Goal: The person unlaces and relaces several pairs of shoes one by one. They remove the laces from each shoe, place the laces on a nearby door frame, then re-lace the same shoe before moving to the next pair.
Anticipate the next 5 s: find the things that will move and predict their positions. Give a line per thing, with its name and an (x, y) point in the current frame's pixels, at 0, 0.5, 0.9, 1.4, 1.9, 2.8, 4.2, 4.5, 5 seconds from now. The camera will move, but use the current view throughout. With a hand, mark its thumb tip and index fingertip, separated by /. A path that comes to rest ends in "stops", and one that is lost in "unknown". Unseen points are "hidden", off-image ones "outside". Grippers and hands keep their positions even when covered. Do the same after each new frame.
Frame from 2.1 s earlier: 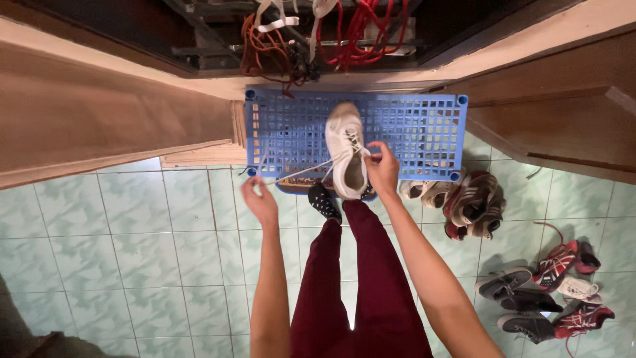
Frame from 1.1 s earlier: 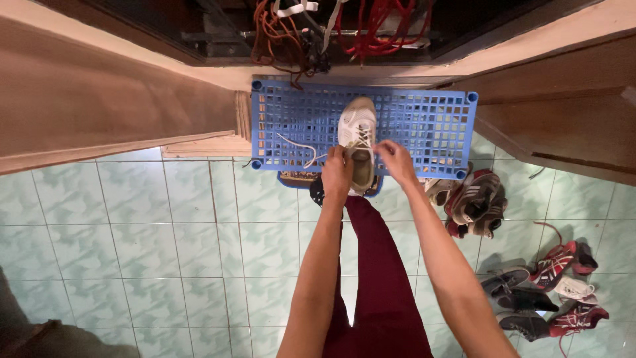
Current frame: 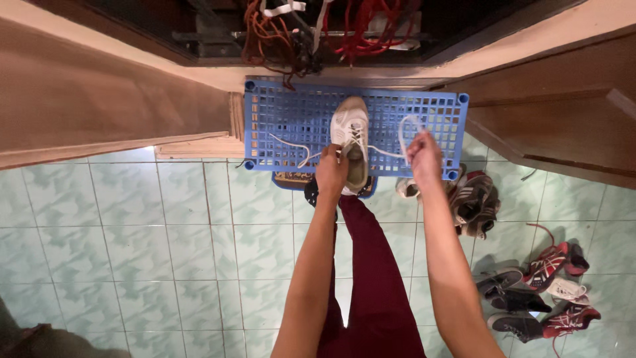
white shoelace: (357, 140) (356, 138) (349, 139) (350, 143) (346, 145) (344, 146) (347, 142) (352, 142) (353, 143)
left hand: (344, 155)/(339, 146) (353, 145)/(352, 137) (339, 138)/(336, 136) (352, 149)/(347, 145) (328, 151)/(325, 157) (304, 156)/(299, 152) (340, 157)/(336, 148) stops
right hand: (422, 131)/(416, 133) (360, 151)/(370, 145) (364, 152)/(371, 147) (364, 152)/(371, 147) (363, 152)/(370, 147) (364, 152)/(371, 149) (360, 148)/(361, 141) (398, 130)/(395, 133) (396, 136)/(389, 143)

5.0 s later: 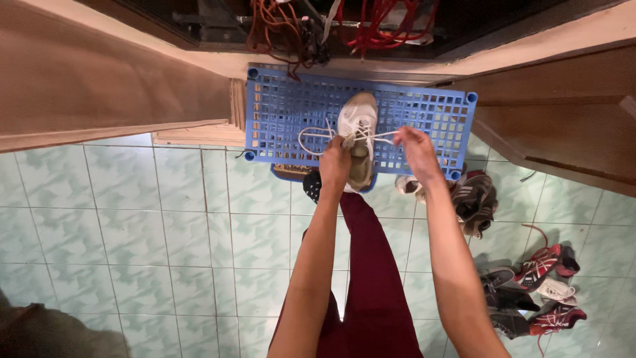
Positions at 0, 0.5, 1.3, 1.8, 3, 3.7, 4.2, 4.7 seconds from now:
left hand: (343, 147)/(341, 139) (344, 148)/(342, 140) (347, 151)/(344, 143) (353, 153)/(351, 136) (363, 144)/(365, 139) (360, 145)/(361, 131) (332, 136)/(331, 132) (369, 147)/(368, 140)
right hand: (405, 131)/(397, 138) (418, 126)/(403, 134) (358, 148)/(361, 143) (401, 145)/(412, 138) (376, 144)/(379, 146) stops

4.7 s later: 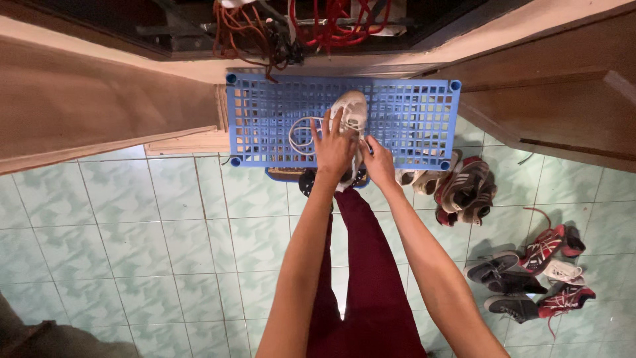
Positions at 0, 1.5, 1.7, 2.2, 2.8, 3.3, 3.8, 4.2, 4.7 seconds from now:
left hand: (354, 143)/(352, 137) (329, 139)/(327, 134) (331, 140)/(329, 133) (334, 140)/(331, 134) (334, 140)/(331, 138) (333, 143)/(332, 136) (333, 145)/(330, 140) (333, 144)/(329, 138) (356, 130)/(357, 124)
right hand: (361, 142)/(365, 139) (385, 123)/(380, 128) (371, 137)/(367, 141) (364, 138)/(373, 147) (345, 138)/(350, 135) (343, 144)/(344, 140) (401, 135)/(394, 141) (385, 136)/(386, 137) (361, 140)/(368, 135)

